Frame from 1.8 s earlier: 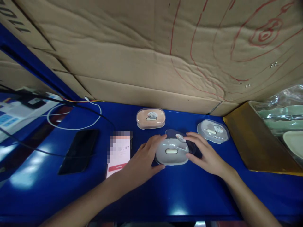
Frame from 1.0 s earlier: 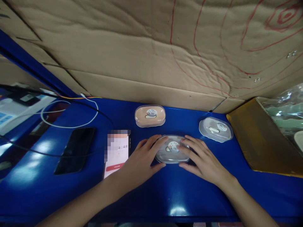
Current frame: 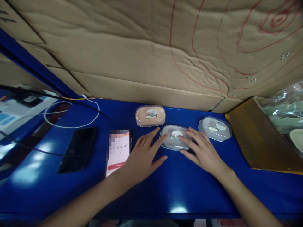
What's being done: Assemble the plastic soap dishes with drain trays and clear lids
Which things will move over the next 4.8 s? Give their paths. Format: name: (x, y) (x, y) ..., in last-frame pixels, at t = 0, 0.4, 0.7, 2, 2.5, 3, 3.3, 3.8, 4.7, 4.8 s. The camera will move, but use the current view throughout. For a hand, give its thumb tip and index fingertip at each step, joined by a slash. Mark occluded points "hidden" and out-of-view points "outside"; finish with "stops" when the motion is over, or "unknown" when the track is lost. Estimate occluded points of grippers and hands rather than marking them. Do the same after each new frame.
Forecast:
grey drain tray: (175, 139) (180, 118) stops
clear lid with sticker: (175, 137) (180, 116) stops
grey drain tray: (214, 130) (214, 130) (213, 129) (193, 152) (202, 142) (202, 137) (203, 138) (203, 136) (195, 138) (193, 140)
cream soap dish base: hidden hidden hidden (193, 152) (191, 158) (193, 168) (197, 169) (192, 167) (172, 156) (172, 157)
left hand: (163, 154)/(167, 135) (162, 153)/(166, 139) (162, 156)/(169, 143) (168, 173)/(181, 161) (171, 179)/(183, 168) (174, 198)/(181, 187) (177, 202)/(191, 187) (174, 192)/(181, 180) (163, 166)/(172, 145) (162, 166)/(171, 143)
right hand: (183, 149)/(178, 137) (186, 128)/(186, 112) (209, 137)/(212, 118) (196, 167)/(190, 151) (201, 155)/(196, 137) (201, 147)/(198, 132) (205, 145)/(200, 131) (203, 146)/(200, 129) (200, 151)/(199, 130) (198, 153)/(197, 131)

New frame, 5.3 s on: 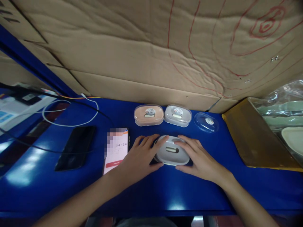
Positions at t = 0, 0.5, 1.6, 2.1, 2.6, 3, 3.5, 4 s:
grey drain tray: (172, 150) (169, 150) (169, 151) (169, 150) (169, 150) (200, 139) (208, 129) (215, 128)
clear lid with sticker: (206, 122) (206, 122) (198, 137) (170, 148) (170, 148) (201, 137) (208, 127) (214, 126)
clear lid with sticker: (149, 113) (149, 113) (149, 113) (149, 113) (149, 113) (149, 113) (149, 112) (157, 152)
left hand: (160, 159)/(167, 137) (160, 160)/(167, 140) (163, 161)/(166, 132) (160, 162)/(168, 139) (160, 162)/(167, 140) (152, 139)/(156, 122) (152, 120)/(153, 105) (153, 162)/(159, 143)
right hand: (179, 165)/(174, 143) (173, 168)/(169, 146) (203, 149)/(203, 133) (175, 165)/(173, 148) (176, 165)/(171, 149) (206, 146)/(204, 135) (205, 134)/(203, 125) (192, 141)/(187, 133)

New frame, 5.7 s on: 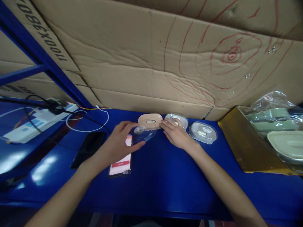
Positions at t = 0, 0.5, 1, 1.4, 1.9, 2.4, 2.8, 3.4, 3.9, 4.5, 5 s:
grey drain tray: (177, 122) (177, 122) (174, 126) (176, 133) (174, 137) (173, 135) (175, 137) (188, 146) (190, 168) (180, 125) (178, 129)
peach drain tray: (151, 122) (155, 145) (163, 146) (167, 150) (164, 155) (158, 154) (158, 156) (153, 189) (156, 186) (153, 132) (153, 134)
clear lid with sticker: (143, 134) (150, 118) stops
cream soap dish base: (151, 122) (157, 144) (163, 147) (161, 149) (158, 151) (154, 155) (149, 157) stops
left hand: (144, 141)/(141, 125) (151, 124)/(150, 114) (162, 140)/(165, 128) (172, 157)/(175, 142) (164, 171)/(173, 147) (157, 171)/(160, 157) (158, 171)/(158, 162) (150, 210)/(155, 188) (150, 201)/(157, 187) (153, 141)/(154, 132) (154, 143)/(154, 134)
right hand: (165, 131)/(158, 125) (167, 150)/(164, 150) (176, 132)/(173, 119) (178, 125)/(176, 118) (174, 135)/(172, 128) (176, 144)/(169, 137) (180, 148)/(175, 141) (194, 161)/(187, 150) (197, 183)/(188, 173) (181, 137)/(179, 129) (180, 139)/(177, 131)

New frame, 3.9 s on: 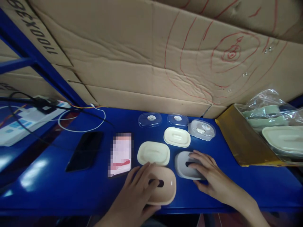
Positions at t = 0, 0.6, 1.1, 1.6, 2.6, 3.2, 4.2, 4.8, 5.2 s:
grey drain tray: (190, 165) (180, 124) (178, 128) (178, 132) stops
peach drain tray: (159, 185) (154, 130) (154, 133) (154, 134) (154, 134) (153, 132) (155, 151) (156, 148) (157, 146)
cream soap dish base: (153, 154) (153, 154) (153, 154) (153, 154) (153, 154) (154, 152) (154, 149) (155, 147) (157, 145)
left hand: (153, 200)/(159, 185) (154, 140)/(155, 130) (154, 141)/(154, 133) (154, 142)/(155, 136) (156, 143)/(157, 133) (154, 142)/(152, 127) (150, 163)/(155, 144) (150, 158)/(154, 144) (149, 156)/(155, 144)
right hand: (198, 179)/(189, 170) (182, 135)/(179, 127) (180, 137)/(177, 130) (185, 141)/(177, 136) (166, 175)/(160, 164) (166, 164)/(162, 151) (170, 157)/(164, 152) stops

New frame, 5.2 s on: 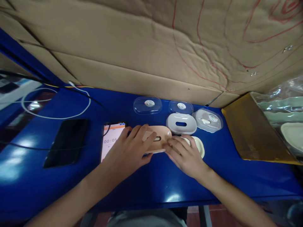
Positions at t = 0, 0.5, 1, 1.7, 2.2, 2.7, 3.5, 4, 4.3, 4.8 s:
grey drain tray: (181, 124) (181, 124) (181, 124) (186, 125) (185, 147) (184, 146) stops
peach drain tray: (156, 139) (157, 139) (154, 134) stops
clear lid with sticker: (148, 105) (148, 105) (148, 105) (148, 105) (148, 105) (148, 105) (148, 105) (148, 105) (150, 105) (154, 104)
cream soap dish base: (196, 146) (196, 146) (196, 146) (189, 150) (187, 149) (186, 149) (186, 148) (187, 148) hidden hidden
cream soap dish base: (157, 139) (157, 139) (154, 135) (152, 132) stops
left hand: (147, 148)/(154, 136) (145, 148)/(154, 137) (144, 144)/(152, 132) (175, 165)/(175, 159) (172, 160)/(176, 151) (172, 157)/(176, 153) (172, 156)/(174, 150) (151, 121)/(155, 109) unknown
right hand: (170, 150)/(163, 145) (169, 150)/(162, 145) (181, 141)/(176, 133) (200, 136)/(196, 131) (200, 162)/(195, 156) (196, 162)/(194, 156) (197, 161)/(193, 155) (191, 151)/(186, 143) (182, 147)/(177, 141) (182, 147)/(177, 142)

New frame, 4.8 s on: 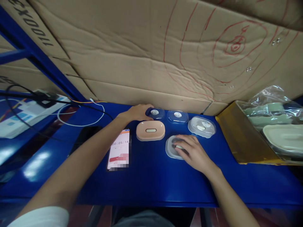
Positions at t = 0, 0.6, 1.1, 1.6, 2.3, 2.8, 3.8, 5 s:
grey drain tray: (178, 147) (186, 140) (187, 139) (188, 139) (185, 140) (186, 140) (193, 141) (192, 141)
clear lid with sticker: (178, 117) (178, 117) (178, 117) (178, 117) (178, 116) (177, 117) (192, 138) (192, 139)
peach drain tray: (151, 131) (151, 131) (147, 131) (153, 138) (156, 140) stops
clear lid with sticker: (154, 113) (151, 129) (150, 129) (155, 137) stops
left hand: (153, 119)/(153, 108) (148, 139)/(151, 125) (146, 139)/(151, 125) (154, 148)/(158, 132) (173, 123)/(175, 111) (176, 126)/(177, 113) (190, 148)/(195, 135) (190, 148)/(193, 136)
right hand: (177, 149)/(173, 145) (178, 150)/(173, 145) (174, 150)/(169, 141) (171, 153)/(168, 141) (179, 145)/(178, 132) (193, 131)/(193, 126) (200, 130)/(198, 130) (201, 133)/(198, 130)

